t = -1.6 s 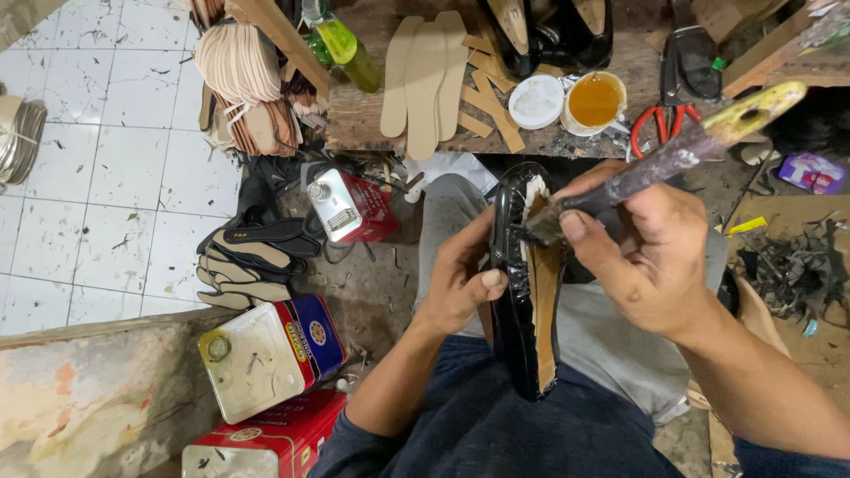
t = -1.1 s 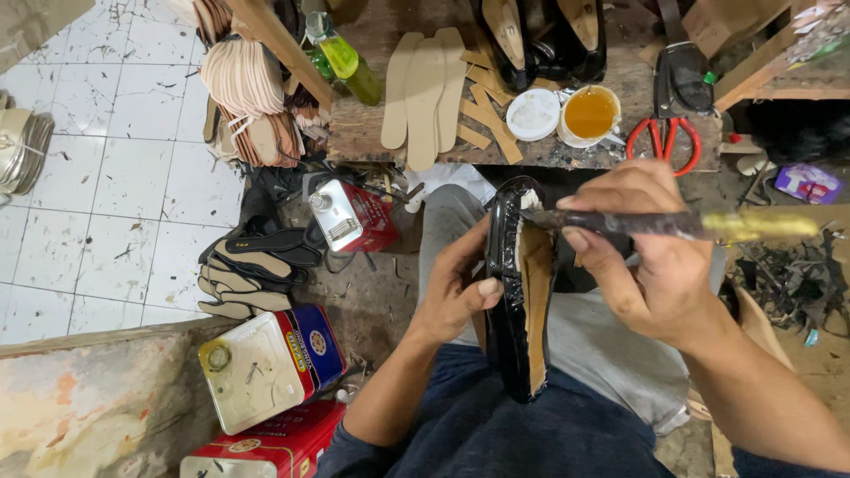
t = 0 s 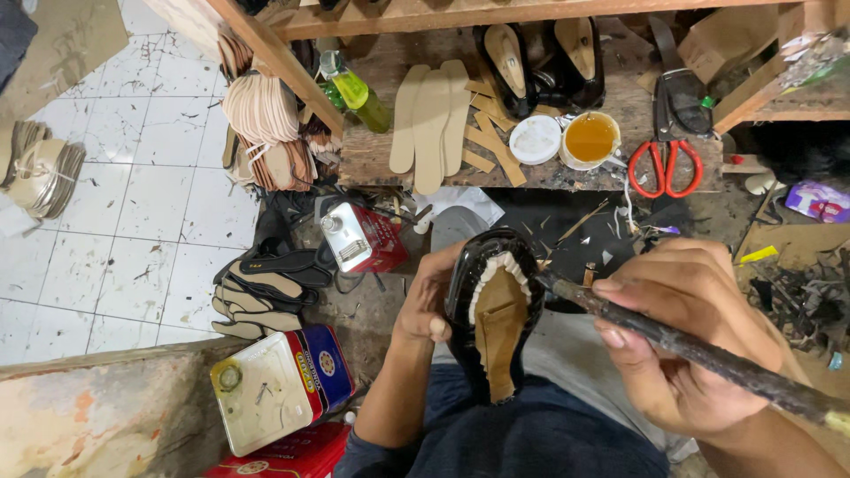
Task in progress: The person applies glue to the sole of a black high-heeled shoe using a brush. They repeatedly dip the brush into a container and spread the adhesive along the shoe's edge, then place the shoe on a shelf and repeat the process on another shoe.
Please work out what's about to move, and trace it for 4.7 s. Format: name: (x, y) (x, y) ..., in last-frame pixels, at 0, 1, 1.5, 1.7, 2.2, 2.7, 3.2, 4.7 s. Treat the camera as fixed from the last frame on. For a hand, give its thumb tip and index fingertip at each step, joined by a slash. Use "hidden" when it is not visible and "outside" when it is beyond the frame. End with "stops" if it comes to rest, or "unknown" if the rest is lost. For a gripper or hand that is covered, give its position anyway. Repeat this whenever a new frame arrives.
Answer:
glue brush with yellow-tipped handle: (697, 351) (627, 196) (580, 203) (564, 191) (663, 124) (611, 128) (687, 152) (621, 328)
black high-heeled shoe: (495, 313) (491, 337) (493, 339) (496, 340) (458, 288) (451, 309) (496, 292) (513, 293)
left hand: (445, 329)/(495, 247) (438, 326)/(512, 281) (445, 323)/(516, 282) (453, 326)/(520, 285) (387, 255)/(444, 225) (411, 293)/(448, 276) (459, 286)/(471, 242) (472, 284)/(490, 234)
right hand: (607, 310)/(619, 285) (592, 257)/(565, 190) (560, 284)/(514, 213) (539, 272)/(503, 200) (605, 142)/(615, 131) (601, 147)/(618, 141) (617, 183)/(618, 168) (570, 280)/(552, 260)

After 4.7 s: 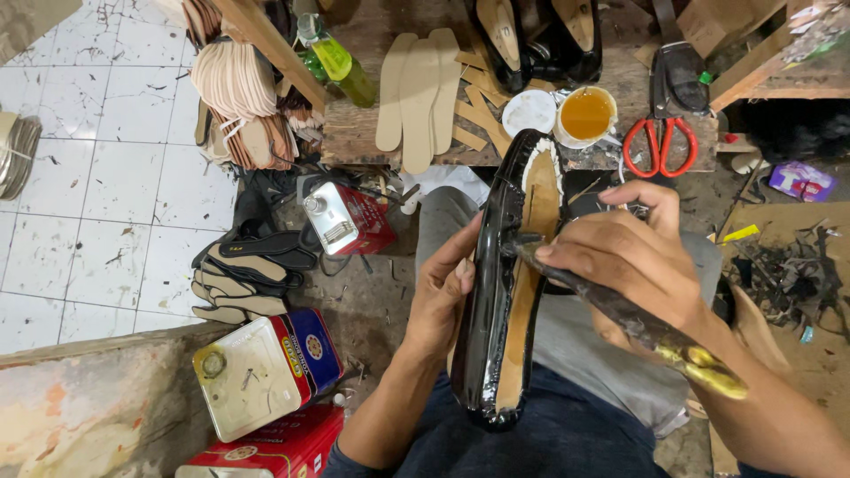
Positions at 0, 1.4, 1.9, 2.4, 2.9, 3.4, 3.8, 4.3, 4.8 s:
glue brush with yellow-tipped handle: (624, 316) (590, 390) (598, 384) (606, 262) (588, 228) (617, 100) (604, 96) (673, 117) (689, 291)
black high-heeled shoe: (509, 279) (501, 244) (503, 238) (507, 254) (480, 280) (424, 261) (416, 248) (479, 226) (537, 208)
left hand: (468, 271)/(484, 217) (454, 234)/(474, 196) (451, 231)/(472, 189) (458, 253)/(483, 203) (439, 270)/(471, 234) (351, 279)/(392, 249) (398, 285)/(381, 265) (459, 271)/(434, 235) (514, 266)/(498, 244)
right hand: (572, 266)/(554, 246) (535, 329)/(527, 313) (546, 337)/(530, 317) (553, 228)/(556, 210) (553, 250)/(539, 229) (608, 120)/(626, 119) (596, 120)/(611, 110) (614, 154)/(616, 142) (580, 275)/(592, 254)

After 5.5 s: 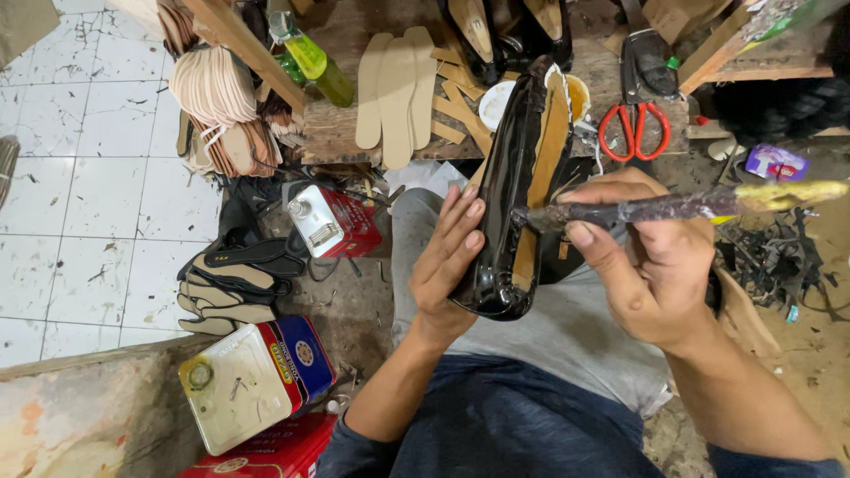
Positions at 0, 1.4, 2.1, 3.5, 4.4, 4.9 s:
glue brush with yellow-tipped handle: (677, 207) (659, 276) (655, 294) (640, 302) (602, 274) (599, 278)
black high-heeled shoe: (521, 190) (516, 187) (522, 203) (516, 259) (517, 293) (515, 303)
left hand: (498, 254)/(483, 232) (494, 242)/(481, 213) (497, 244)/(483, 204) (499, 284)/(485, 218) (464, 233)/(486, 214) (456, 222)/(488, 214)
right hand: (576, 221)/(578, 200) (557, 270)/(554, 241) (573, 275)/(553, 253) (565, 255)/(545, 247) (543, 226)/(539, 210) (547, 258)/(532, 220)

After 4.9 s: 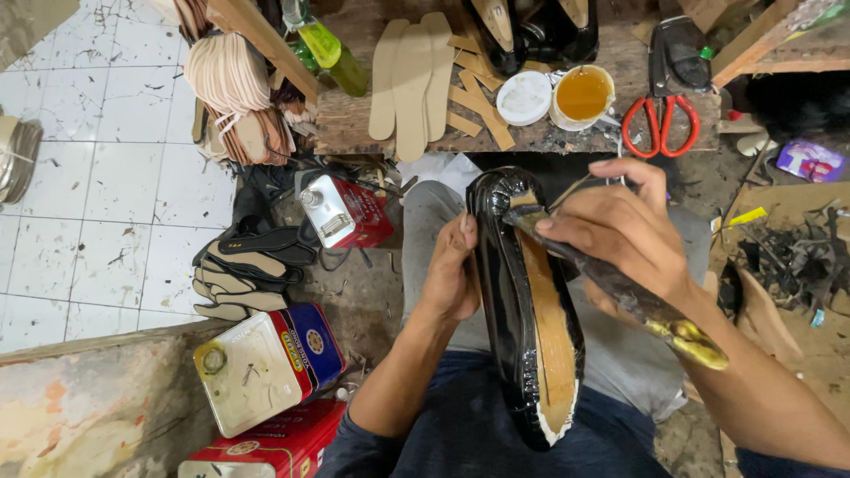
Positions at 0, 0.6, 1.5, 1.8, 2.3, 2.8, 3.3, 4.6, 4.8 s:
glue brush with yellow-tipped handle: (618, 287) (602, 308) (658, 198) (674, 168) (689, 163) (678, 243) (606, 307) (728, 260) (720, 233)
black high-heeled shoe: (527, 305) (522, 302) (527, 305) (525, 303) (523, 303) (523, 302) (524, 306) (496, 283) (496, 281)
left hand: (469, 220)/(502, 212) (462, 209)/(499, 206) (480, 234)/(510, 208) (481, 239)/(507, 208) (482, 249)/(505, 215) (478, 243)/(504, 212) (475, 243)/(503, 216) (438, 228)/(487, 200) (439, 228)/(502, 213)
right hand: (563, 263)/(549, 224) (550, 266)/(538, 238) (564, 240)/(563, 213) (574, 213)/(579, 192) (588, 206)/(591, 187) (574, 232)/(584, 212) (544, 246)/(548, 222) (670, 273)/(682, 246) (660, 252)/(669, 225)

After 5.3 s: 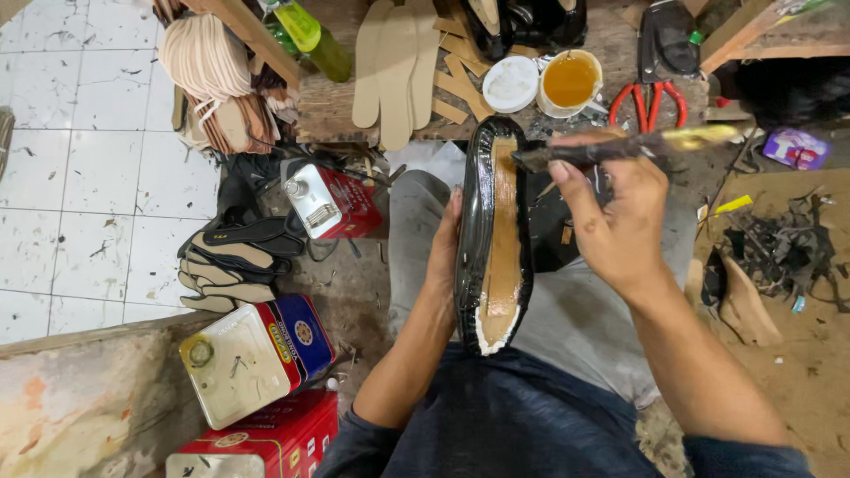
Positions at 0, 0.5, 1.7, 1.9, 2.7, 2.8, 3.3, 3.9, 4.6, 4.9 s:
glue brush with yellow-tipped handle: (624, 147) (550, 275) (774, 271) (732, 278) (708, 292) (700, 296) (730, 325) (778, 373) (694, 262) (656, 134)
black high-heeled shoe: (495, 235) (468, 208) outside outside outside stops
black high-heeled shoe: hidden hidden outside outside outside outside outside (591, 284) (484, 204) (441, 254)
left hand: (453, 191)/(494, 195) (429, 169)/(468, 172) (680, 240)/(697, 175) outside outside outside outside (532, 212)/(544, 219) (441, 182)/(502, 137) (396, 254)/(415, 204)
right hand: (564, 167)/(564, 150) (516, 275)/(501, 252) (728, 227)/(739, 209) (693, 272)/(725, 262) (717, 265)/(725, 232) (710, 262)/(726, 240) (697, 320)/(742, 318) (700, 346)/(827, 379) (597, 249)/(742, 216) (640, 132)/(644, 118)

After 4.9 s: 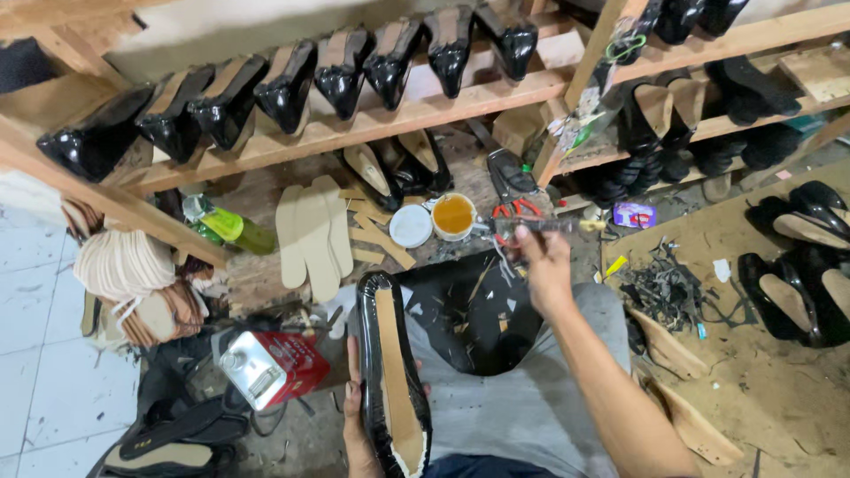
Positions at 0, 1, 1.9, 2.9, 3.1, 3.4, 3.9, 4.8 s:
glue brush with yellow-tipped handle: (531, 228) (471, 186) (534, 300) (512, 342) (505, 376) (497, 378) (494, 419) (470, 194)
black high-heeled shoe: (393, 376) (384, 429) (414, 310) (407, 308) (404, 304) (401, 302) (396, 301) (385, 344)
left hand: (351, 390)/(359, 337) (352, 428)/(370, 400) (388, 353)/(387, 279) (377, 349)/(383, 277) (376, 343)/(380, 274) (372, 341)/(377, 272) (372, 332)/(373, 268) (355, 362)/(366, 315)
right hand: (520, 230)/(518, 219) (471, 208)/(481, 198) (473, 281)/(478, 261) (451, 316)/(455, 299) (451, 349)/(442, 316) (451, 353)/(440, 321) (452, 377)/(427, 349) (470, 211)/(485, 205)

